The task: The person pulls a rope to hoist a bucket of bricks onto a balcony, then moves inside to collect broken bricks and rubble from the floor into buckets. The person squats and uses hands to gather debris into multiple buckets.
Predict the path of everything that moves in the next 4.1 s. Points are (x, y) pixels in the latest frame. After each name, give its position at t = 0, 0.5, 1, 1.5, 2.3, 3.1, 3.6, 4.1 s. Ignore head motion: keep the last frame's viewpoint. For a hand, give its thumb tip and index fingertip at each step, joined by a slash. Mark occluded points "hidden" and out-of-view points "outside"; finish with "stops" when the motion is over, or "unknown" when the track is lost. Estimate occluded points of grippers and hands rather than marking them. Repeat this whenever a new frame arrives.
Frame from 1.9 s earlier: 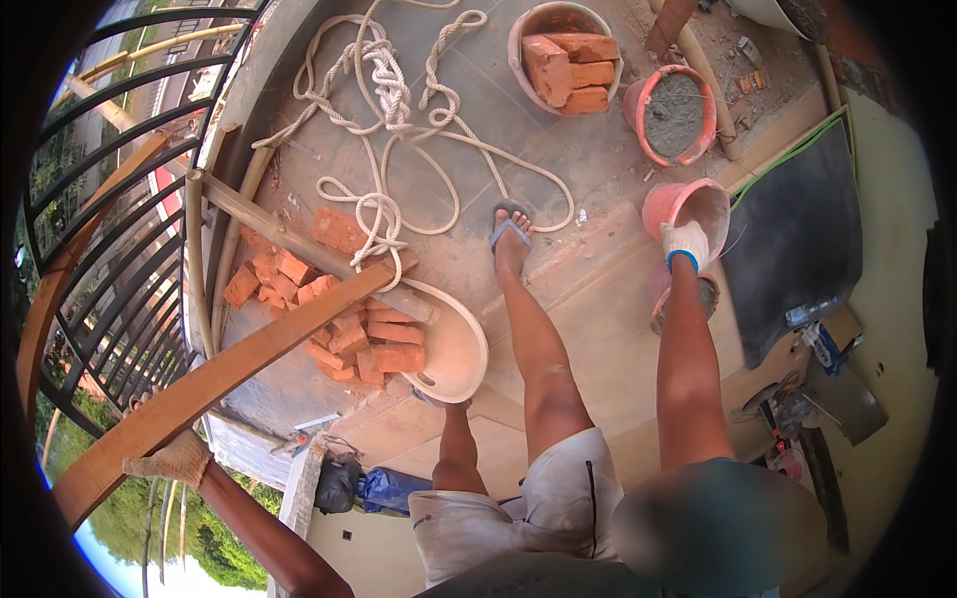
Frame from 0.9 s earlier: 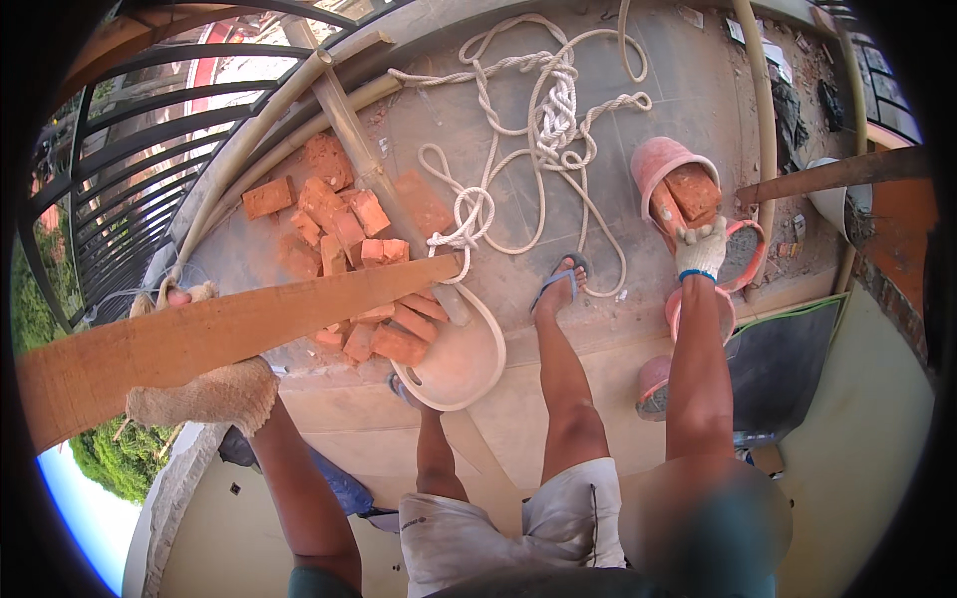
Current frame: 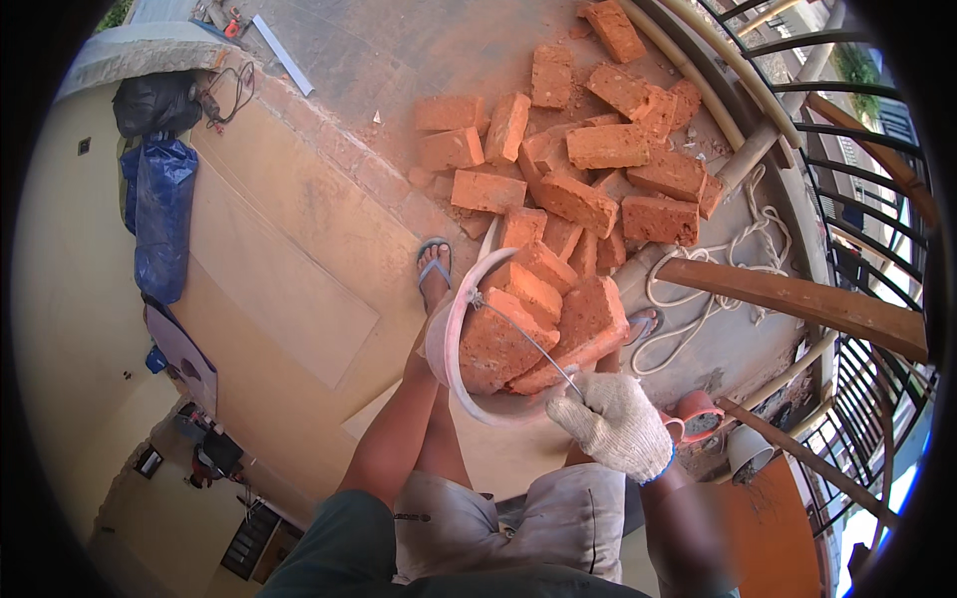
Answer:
salmon-pink plastic bucket: (668, 435) (668, 435) (668, 435) (668, 435) hidden (611, 395) (440, 463) (290, 405)
dusty pink bucket with wire handle: (501, 338) (497, 225) (530, 213) (594, 359) (642, 437) (618, 392) (466, 466) (302, 400)
load of red bricks: (538, 321) (564, 252) hidden hidden hidden hidden hidden hidden
left hand: (457, 266)/(458, 261) (426, 237)/(445, 230) (434, 250)/(451, 235) (575, 344)/(574, 338) (607, 500)/(610, 487) (600, 475)/(612, 465) (696, 329)/(682, 321) (604, 514)/(597, 492)
right hand: (547, 407)/(574, 417) (515, 184)/(537, 205) (591, 185)/(601, 213) (635, 404)/(632, 397) (664, 464)/(659, 462) (627, 440)/(618, 430) (441, 513)/(441, 499) (286, 451)/(281, 439)

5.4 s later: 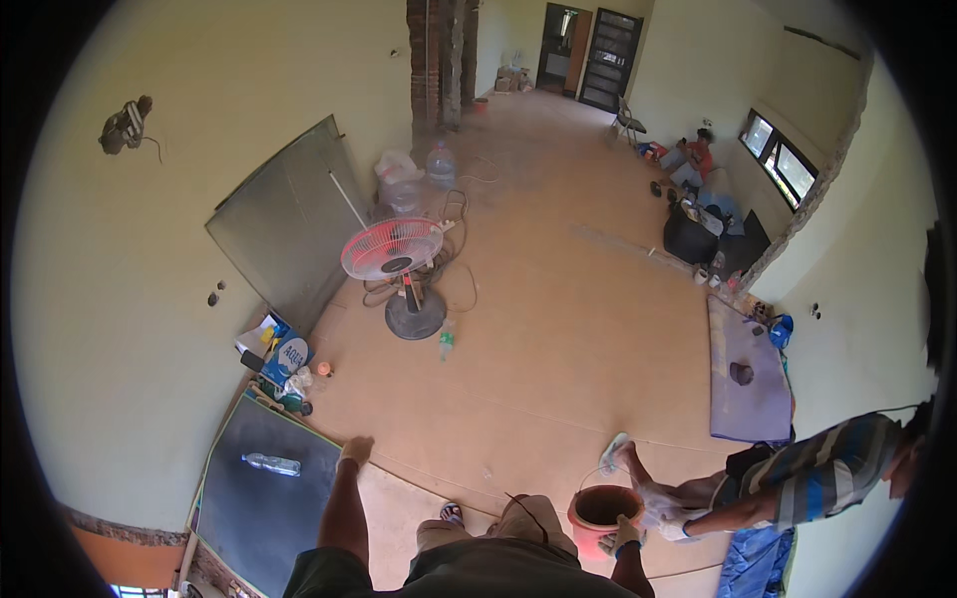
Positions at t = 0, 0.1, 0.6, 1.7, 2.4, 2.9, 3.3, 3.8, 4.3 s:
salmon-pink plastic bucket: (598, 540) (605, 531) (603, 404) (626, 215) (621, 165) (600, 130) (566, 94) (535, 70) (506, 61)
dusty pink bucket with wire handle: (606, 513) (615, 510) (605, 396) (625, 222) (621, 174) (600, 137) (566, 101) (529, 77) (502, 67)
left hand: (368, 465)/(366, 466) (425, 341)/(424, 344) (438, 380)/(428, 391) (510, 198)/(502, 209) (561, 114)/(560, 120) (514, 137)/(508, 143) (517, 115)/(514, 120) (507, 91)/(506, 93) (492, 78)/(488, 81)
right hand: (619, 515)/(614, 524) (623, 512)/(620, 522) (617, 396)/(614, 411) (636, 218)/(637, 230) (628, 170)/(631, 177) (604, 135)/(605, 142) (572, 100)/(571, 105) (534, 76)/(535, 81) (506, 66)/(506, 70)

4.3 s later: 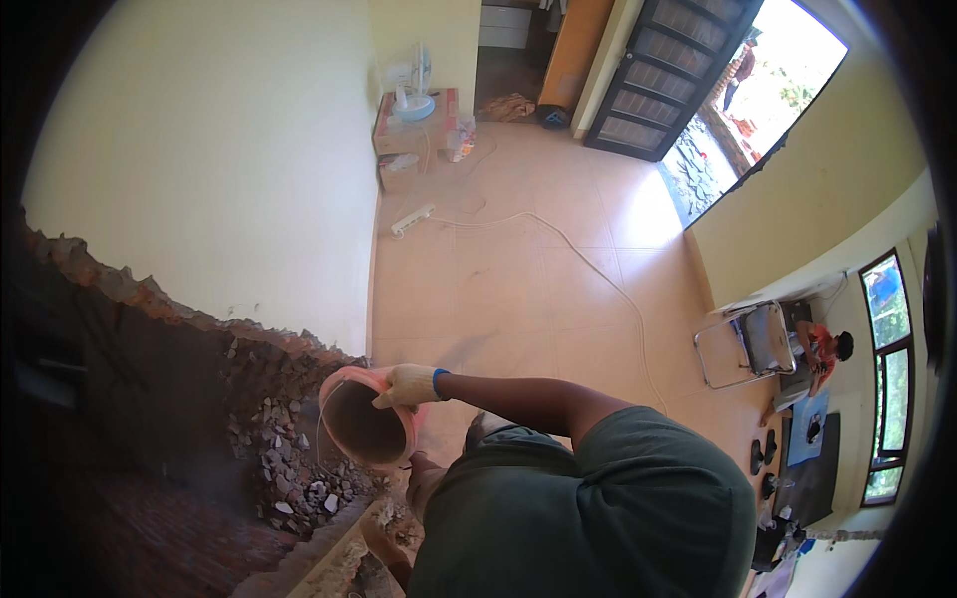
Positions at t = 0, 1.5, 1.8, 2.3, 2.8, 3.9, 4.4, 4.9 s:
salmon-pink plastic bucket: (374, 423) (301, 489) (287, 511) (165, 494) (115, 425) (118, 401) (135, 364) (154, 350)
dusty pink bucket with wire handle: (366, 419) (287, 502) (275, 527) (156, 496) (109, 421) (84, 408) (153, 491) (169, 488)
left hand: (366, 483)/(355, 475) (315, 528)/(316, 528) (296, 534)/(294, 531) (170, 508)/(171, 512) (113, 438)/(114, 440) (119, 396)/(126, 393) (122, 353)/(126, 347) (152, 334)/(157, 328)
right hand: (379, 409)/(388, 407) (243, 364)/(253, 358) (241, 347)/(249, 347) (196, 378)/(201, 378) (105, 376)/(110, 382) (89, 429)/(89, 425) (160, 478)/(161, 476) (176, 501)/(177, 502)

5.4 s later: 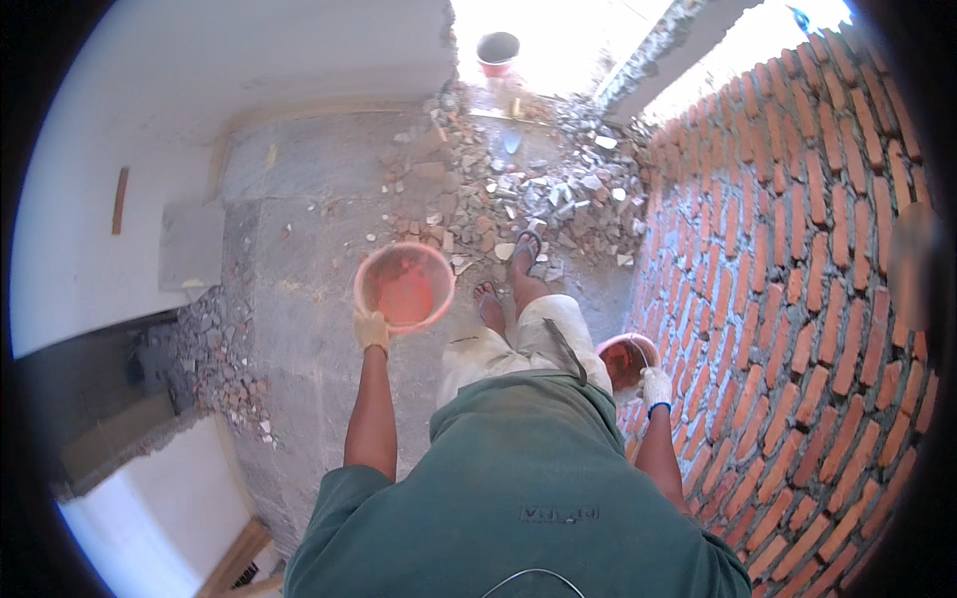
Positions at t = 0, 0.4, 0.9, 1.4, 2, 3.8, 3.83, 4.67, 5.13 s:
salmon-pink plastic bucket: (404, 287) (394, 340) (420, 280) (389, 255) (444, 210) (426, 304) (425, 303) (511, 276) (496, 273)
dusty pink bucket with wire handle: (627, 366) (625, 348) (623, 330) (607, 287) (600, 280) stops
pink bucket with grey cement-coated inside: (498, 54) (498, 54) (498, 54) (498, 54) (498, 54) (629, 284) (630, 285) (611, 287) (611, 287)
trowel with wooden handle: (513, 133) (513, 133) (513, 133) (513, 133) (513, 133) (513, 133) (513, 133) (518, 162) (529, 140)
left hand: (384, 313)/(378, 303) (374, 358)/(368, 351) (388, 298)/(382, 293) (378, 276)/(376, 277) (434, 237)/(431, 234) (421, 332)/(417, 335) (417, 333)/(414, 335) (483, 285)/(478, 288) (467, 288)/(461, 289)
right hand: (650, 375)/(644, 375) (650, 355)/(645, 359) (633, 329)/(632, 334) (610, 303)/(616, 307) (620, 207)/(622, 212) (635, 303)/(630, 310) (634, 304)/(629, 312) (519, 171)/(528, 171) (528, 147)/(527, 149)

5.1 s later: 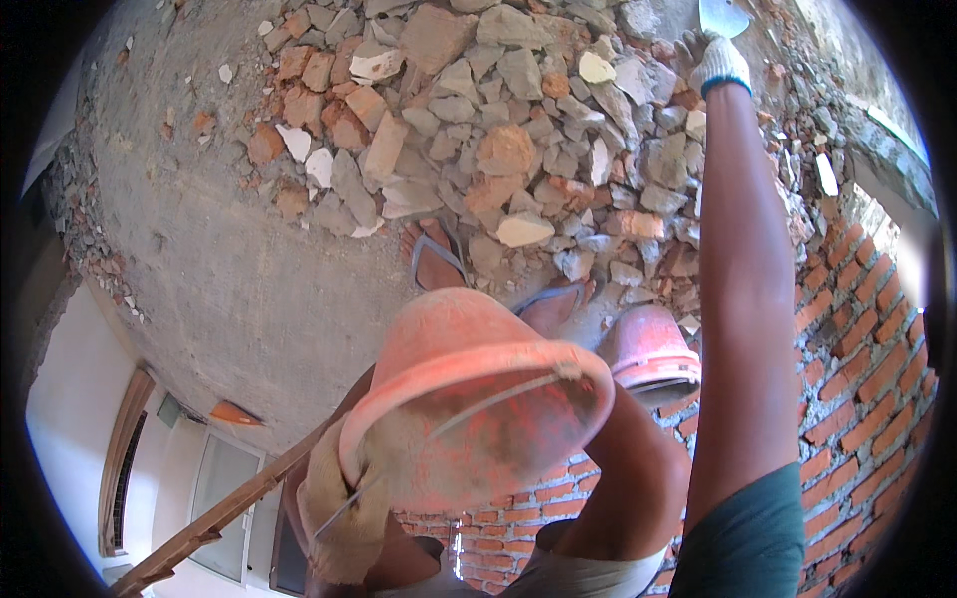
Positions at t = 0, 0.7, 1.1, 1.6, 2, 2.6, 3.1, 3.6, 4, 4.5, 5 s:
salmon-pink plastic bucket: (476, 404) (542, 404) (541, 396) (390, 387) (314, 365) (277, 271) (276, 251) (272, 260) (291, 249) (287, 257) (339, 250)
trowel with wooden handle: (722, 21) (774, 260) (804, 313) (716, 583) (560, 446) (471, 278) (464, 250) (389, 202) (316, 258) (561, 336) (441, 238)
left hand: (370, 464)/(353, 425) (480, 427)/(458, 397) (478, 422)/(460, 400) (346, 439)/(343, 431) (288, 372)/(284, 363) (241, 274)/(245, 273) (246, 227)/(250, 219) (244, 233)/(243, 226) (252, 221)/(252, 209) (248, 232)/(254, 215) (315, 219)/(310, 200)
right hand: (715, 30)/(706, 29) (812, 293)/(810, 289) (821, 350)/(826, 338) (666, 540)/(634, 546) (563, 477)/(579, 469) (483, 323)/(491, 320) (472, 292)/(484, 296) (396, 244)/(410, 238) (370, 283)/(383, 271) (534, 351)/(537, 353) (445, 278)/(459, 274)

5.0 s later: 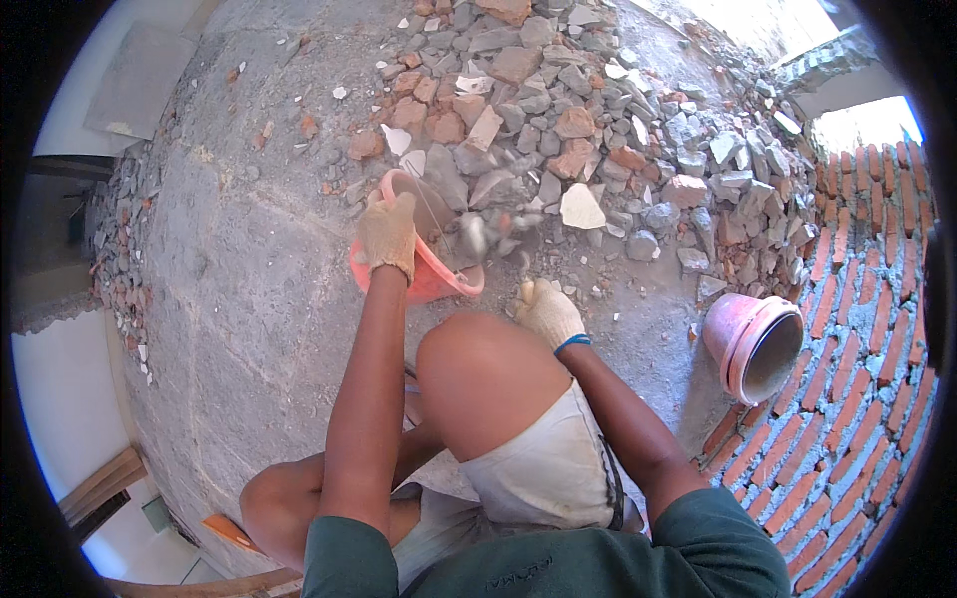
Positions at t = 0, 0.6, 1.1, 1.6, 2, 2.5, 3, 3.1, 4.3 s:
trowel with wooden handle: (516, 247) (644, 273) (494, 245) (622, 246) (496, 271) (650, 297) (652, 249) (622, 252) (586, 264)
left hand: (405, 197)/(397, 193) (412, 197)/(405, 189) (409, 194)/(404, 176) (419, 189)/(411, 174) (407, 196)/(406, 188) (418, 199)/(415, 188) (413, 190)/(411, 175) (404, 197)/(403, 179) (389, 189)/(392, 186)
right hand: (521, 301)/(533, 300) (622, 305)/(622, 315) (529, 305)/(535, 300) (603, 291)/(613, 289) (502, 303)/(518, 298) (630, 320)/(628, 324) (639, 292)/(640, 299) (622, 305)/(625, 312) (574, 332)/(583, 328)

